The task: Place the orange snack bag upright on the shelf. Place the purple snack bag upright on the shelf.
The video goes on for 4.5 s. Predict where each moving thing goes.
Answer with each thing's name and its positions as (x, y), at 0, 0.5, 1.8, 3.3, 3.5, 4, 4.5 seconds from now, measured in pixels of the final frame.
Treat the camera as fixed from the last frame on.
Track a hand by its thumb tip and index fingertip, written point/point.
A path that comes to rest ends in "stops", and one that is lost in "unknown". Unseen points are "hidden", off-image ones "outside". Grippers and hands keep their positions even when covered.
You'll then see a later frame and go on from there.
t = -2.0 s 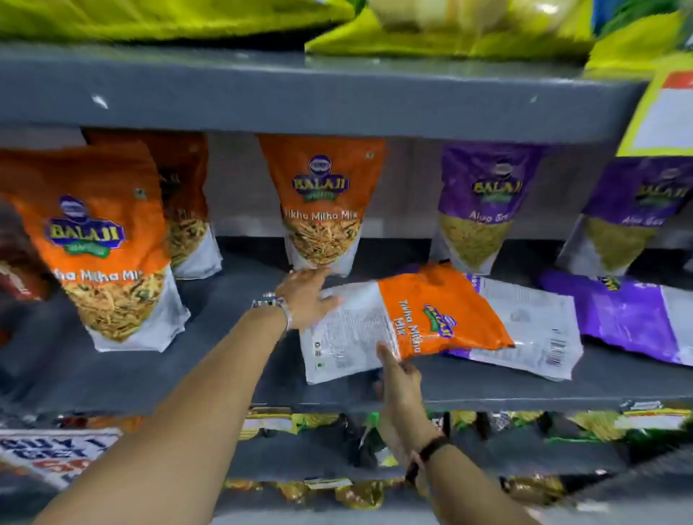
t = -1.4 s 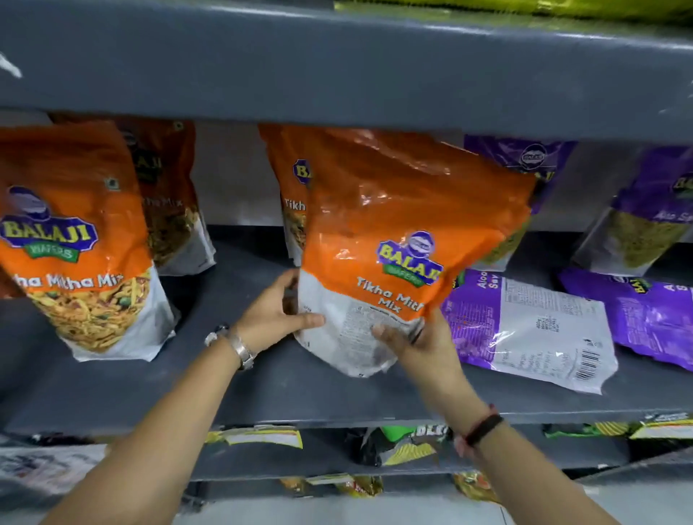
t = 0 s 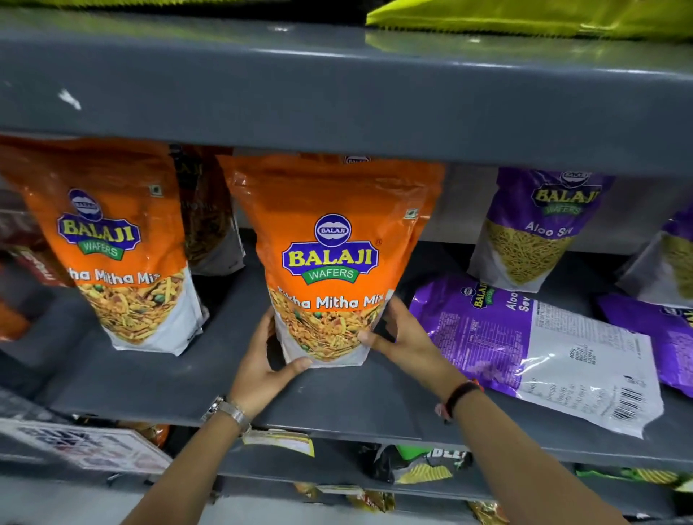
purple Balaji Aloo Sev bag: (533, 349) (533, 349) (567, 289) (549, 281) stops
purple Balaji Aloo Sev bag: (663, 336) (663, 336) (663, 336) (663, 336) (665, 364) (635, 360) (640, 289)
left hand: (318, 365)/(283, 302) (365, 361)/(308, 337) (553, 379)/(494, 315) (594, 378)/(516, 365) (668, 411)/(644, 395) outside outside
right hand: (355, 333)/(364, 294) (436, 322)/(439, 286) (560, 358)/(566, 324) (671, 340)/(677, 294) outside outside outside

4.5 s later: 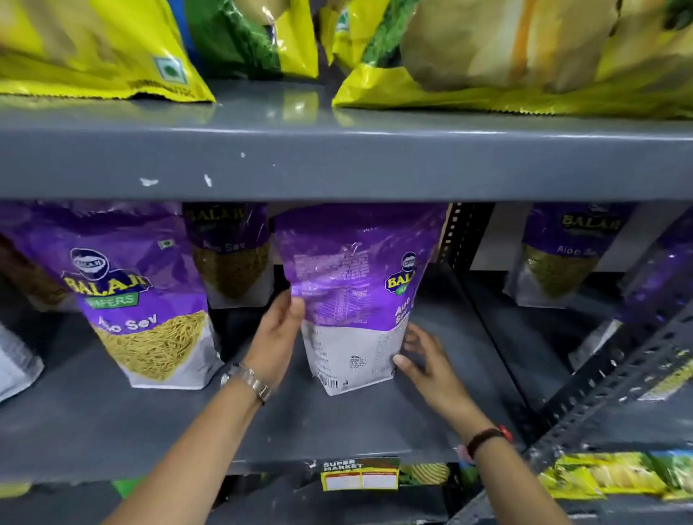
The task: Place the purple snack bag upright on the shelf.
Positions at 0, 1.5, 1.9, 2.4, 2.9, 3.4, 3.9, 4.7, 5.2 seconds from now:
purple Balaji Aloo Sev bag: (128, 294) (128, 294) (128, 294) (128, 294) (128, 294) (128, 294) (162, 304) (191, 312) (175, 313)
purple Balaji Aloo Sev bag: (355, 294) (362, 290) (409, 298) (415, 301) (422, 302) stops
left hand: (313, 292)/(318, 292) (349, 376)/(330, 330) (371, 392)/(354, 352) (379, 394)/(356, 363) (359, 392)/(338, 354) (129, 387)/(91, 373) (147, 396)/(155, 360) (163, 412)/(169, 376) (75, 421)/(68, 387)
right hand: (394, 358)/(399, 320) (373, 378)/(391, 336) (415, 390)/(430, 357) (429, 397)/(439, 359) (440, 393)/(460, 372) (233, 393)/(256, 349) (198, 396)/(229, 352) (219, 411)/(248, 373) (156, 417)/(190, 394)

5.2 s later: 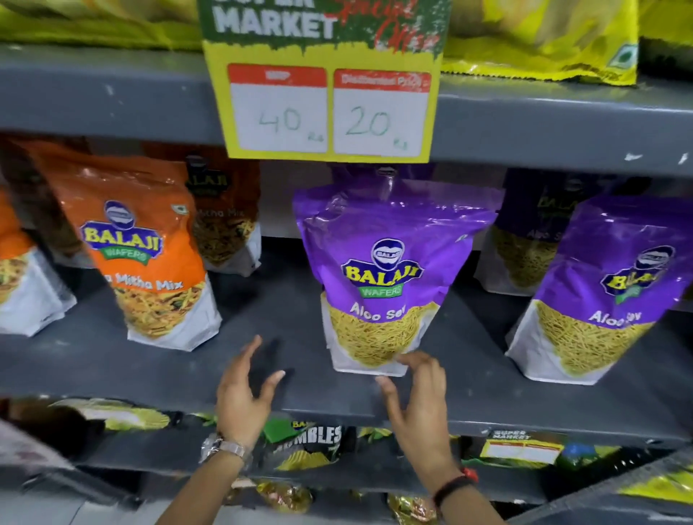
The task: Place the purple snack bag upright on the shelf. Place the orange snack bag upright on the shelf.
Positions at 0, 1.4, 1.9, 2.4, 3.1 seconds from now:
orange Balaji Tikha Mitha Mix bag: (135, 251) (164, 266) (171, 269) (144, 266) (144, 266)
orange Balaji Tikha Mitha Mix bag: (24, 281) (24, 281) (24, 281) (24, 281) (43, 246)
left hand: (287, 367)/(262, 338) (148, 355)/(134, 315) (148, 359)/(141, 325) (84, 356)/(72, 322) outside
right hand: (379, 370)/(392, 354) (179, 366)/(213, 331) (187, 372)/(220, 334) (143, 367)/(177, 356) outside/(45, 285)

